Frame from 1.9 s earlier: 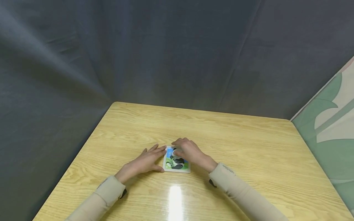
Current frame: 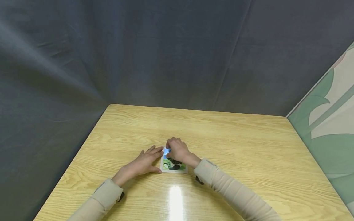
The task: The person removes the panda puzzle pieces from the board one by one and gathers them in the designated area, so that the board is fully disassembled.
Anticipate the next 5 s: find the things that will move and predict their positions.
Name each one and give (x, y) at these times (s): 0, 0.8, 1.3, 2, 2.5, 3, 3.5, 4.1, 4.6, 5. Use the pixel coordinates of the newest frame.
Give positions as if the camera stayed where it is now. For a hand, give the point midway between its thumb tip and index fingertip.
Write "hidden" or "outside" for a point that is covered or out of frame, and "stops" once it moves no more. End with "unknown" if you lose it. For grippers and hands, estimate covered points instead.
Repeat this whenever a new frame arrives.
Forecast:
blue sky corner puzzle piece: (166, 151) (167, 151) (172, 147) (208, 145) (206, 148) (204, 149) stops
right hand: (171, 154) (172, 149) (177, 146) (214, 145) (212, 147) (210, 148) (208, 147) (208, 147) (196, 150) (184, 150)

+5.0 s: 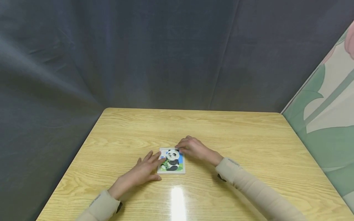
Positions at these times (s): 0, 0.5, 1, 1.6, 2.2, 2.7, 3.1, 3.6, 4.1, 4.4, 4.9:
right hand: (182, 150) (173, 154) (174, 154) (174, 154) (173, 155) (173, 155) (173, 155) (174, 154) (174, 153) stops

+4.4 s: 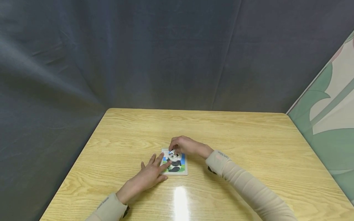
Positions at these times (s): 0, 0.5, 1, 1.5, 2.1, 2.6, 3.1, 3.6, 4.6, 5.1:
panda eyes puzzle piece: (174, 153) (174, 154) (174, 153) (174, 153) (174, 154) (174, 154) (174, 153) (173, 153) (171, 152) (175, 146)
left hand: (173, 169) (173, 169) (173, 169) (175, 168) (195, 173) (195, 172) (194, 172) (194, 174) (193, 173) (192, 172)
right hand: (176, 152) (175, 151) (175, 151) (175, 151) (175, 151) (175, 151) (176, 150) (176, 149) (174, 148) (179, 141)

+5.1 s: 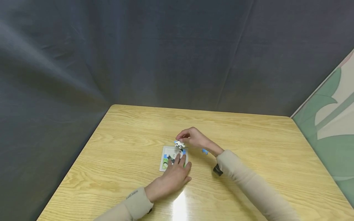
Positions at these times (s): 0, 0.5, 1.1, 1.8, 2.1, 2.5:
panda eyes puzzle piece: (180, 145) (218, 148) (224, 150) stops
left hand: (194, 171) (193, 169) (185, 166) (169, 166) (169, 167) unknown
right hand: (182, 140) (221, 142) (226, 146) (219, 143) (203, 149) (188, 151)

